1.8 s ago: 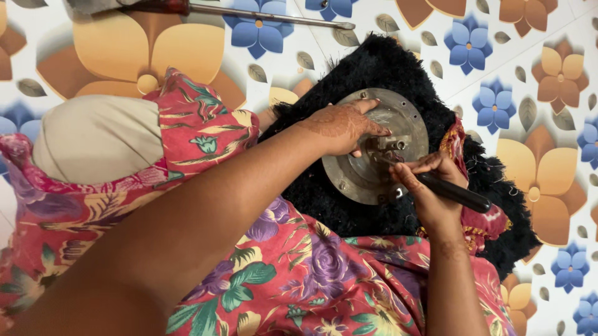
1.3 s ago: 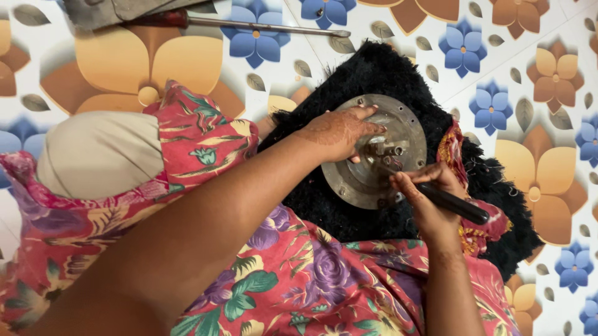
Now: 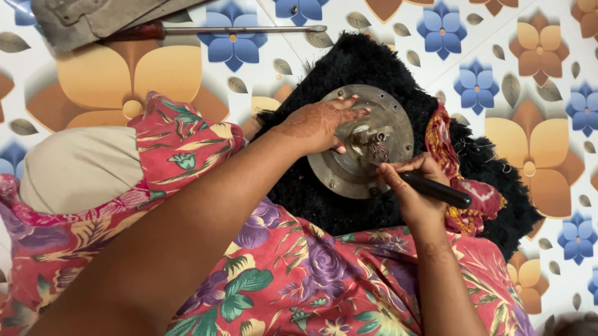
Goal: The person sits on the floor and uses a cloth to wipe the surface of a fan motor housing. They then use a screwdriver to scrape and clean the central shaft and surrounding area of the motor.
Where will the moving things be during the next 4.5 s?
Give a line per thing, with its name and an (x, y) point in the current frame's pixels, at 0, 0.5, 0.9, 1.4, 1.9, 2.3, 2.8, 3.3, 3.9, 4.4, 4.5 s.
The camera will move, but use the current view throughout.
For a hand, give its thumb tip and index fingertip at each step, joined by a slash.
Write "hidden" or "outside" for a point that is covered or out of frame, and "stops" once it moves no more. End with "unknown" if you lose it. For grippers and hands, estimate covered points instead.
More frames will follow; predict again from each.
black-handled screwdriver: (417, 182) (421, 176) (435, 172) (442, 156) (479, 144) (438, 152) (437, 144) (422, 138) (429, 125) stops
left hand: (340, 155)/(367, 111) (338, 156)/(366, 111) (336, 156)/(366, 110) (354, 155)/(381, 106) (368, 149)/(375, 129) (367, 162)/(368, 125) (359, 145)/(370, 126) (348, 134)/(374, 132) (366, 153)/(378, 126) (360, 163)/(380, 138) (363, 160)/(380, 139)
right hand: (387, 171)/(404, 173) (392, 163)/(409, 167) (405, 159)/(423, 163) (410, 146)/(412, 140) (443, 126)/(441, 127) (404, 140)/(405, 138) (409, 143)/(416, 137) (405, 143)/(418, 132) (406, 130)/(430, 119) (402, 133)/(423, 121) (402, 132)/(424, 120)

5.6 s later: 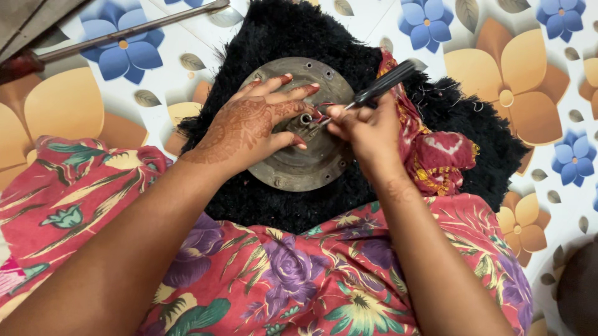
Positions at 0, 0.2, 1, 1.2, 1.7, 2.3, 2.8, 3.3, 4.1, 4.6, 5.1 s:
black-handled screwdriver: (366, 95) (368, 92) (363, 96) (365, 91) (384, 91) (383, 81) (385, 80) (383, 77) (385, 78) (376, 81) (374, 82)
right hand: (338, 111)/(364, 90) (338, 107)/(366, 85) (340, 106)/(370, 86) (338, 107)/(362, 89) (358, 101)/(382, 81) (356, 98)/(373, 77) (363, 93)/(382, 70) (354, 97)/(372, 73) (359, 97)/(377, 74) (352, 98)/(371, 74) (352, 98)/(371, 77)

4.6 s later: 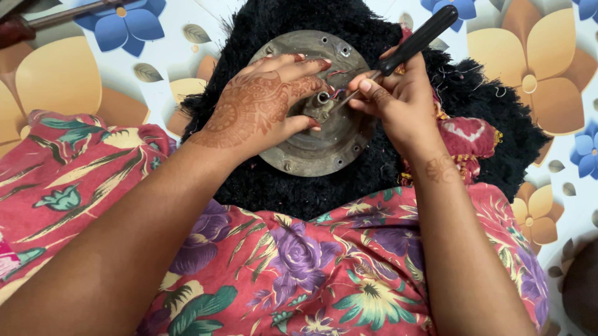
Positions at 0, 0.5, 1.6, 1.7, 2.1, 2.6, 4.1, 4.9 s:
black-handled screwdriver: (393, 62) (391, 63) (408, 59) (411, 55) (391, 67) (408, 54) (381, 80) (414, 83)
right hand: (367, 80)/(388, 54) (367, 80)/(387, 58) (373, 81)/(396, 53) (373, 80)/(397, 52) (368, 84)/(390, 53) (372, 85)/(394, 55) (366, 100)/(380, 68) (377, 110)/(396, 87)

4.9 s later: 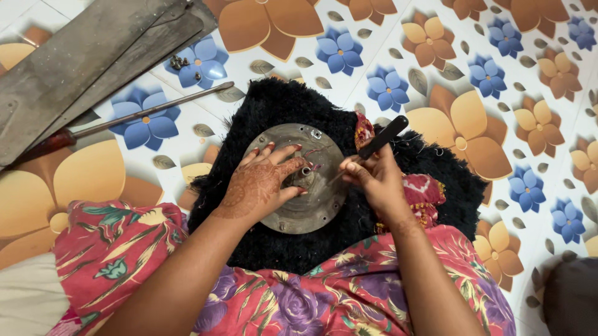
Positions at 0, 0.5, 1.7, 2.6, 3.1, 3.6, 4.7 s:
black-handled screwdriver: (370, 148) (365, 163) (371, 156) (356, 163) (392, 145) (355, 147) (352, 156)
right hand: (346, 170)/(358, 152) (349, 173)/(361, 155) (350, 174)/(361, 153) (348, 172)/(359, 152) (361, 164)/(378, 148) (341, 159)/(356, 138) (333, 173)/(349, 153)

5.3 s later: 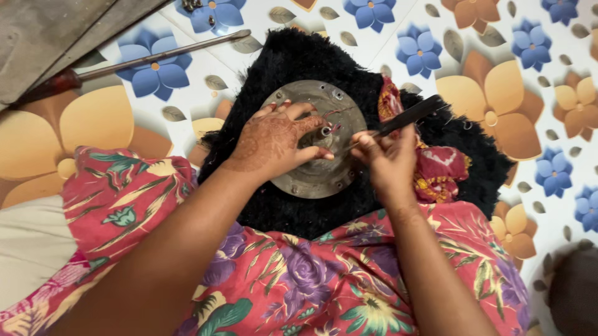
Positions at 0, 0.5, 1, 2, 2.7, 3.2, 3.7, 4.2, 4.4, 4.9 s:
black-handled screwdriver: (390, 126) (361, 140) (395, 127) (375, 135) (371, 134) (387, 126) (399, 124) (359, 133) (401, 124) (360, 144)
left hand: (325, 158)/(319, 124) (311, 156)/(320, 127) (317, 158)/(336, 120) (290, 163)/(293, 107) (293, 178)/(288, 147) (297, 174)/(288, 147) (294, 174)/(287, 152) (293, 174)/(290, 152) (298, 173)/(291, 148) (293, 146)/(292, 140)
right hand: (357, 140)/(379, 119) (350, 147)/(371, 125) (363, 140)/(386, 123) (355, 149)/(373, 131) (354, 141)/(375, 124) (358, 136)/(381, 121) (363, 132)/(388, 120) (343, 139)/(365, 124) (366, 128)/(391, 115) (342, 152)/(363, 136)

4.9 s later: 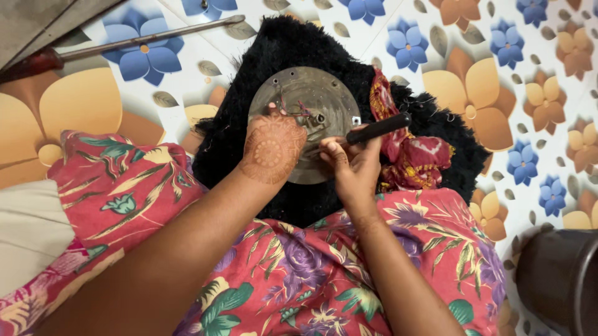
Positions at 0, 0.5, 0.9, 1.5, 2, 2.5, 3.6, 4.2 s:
black-handled screwdriver: (359, 135) (386, 140) (393, 128) (391, 107) (382, 110) (385, 107) (389, 106) (392, 103)
round metal fan motor housing: (305, 125) (307, 138) (311, 150) (308, 132) (311, 128) stops
left hand: (291, 136)/(289, 130) (300, 140)/(300, 142) (301, 187)/(314, 104) (290, 174)/(316, 119) (295, 171)/(319, 118) stops
right hand: (341, 144)/(362, 128) (369, 149)/(414, 129) (371, 146)/(380, 122) (372, 117)/(379, 109) (364, 119)/(375, 110) (363, 115)/(373, 107) stops

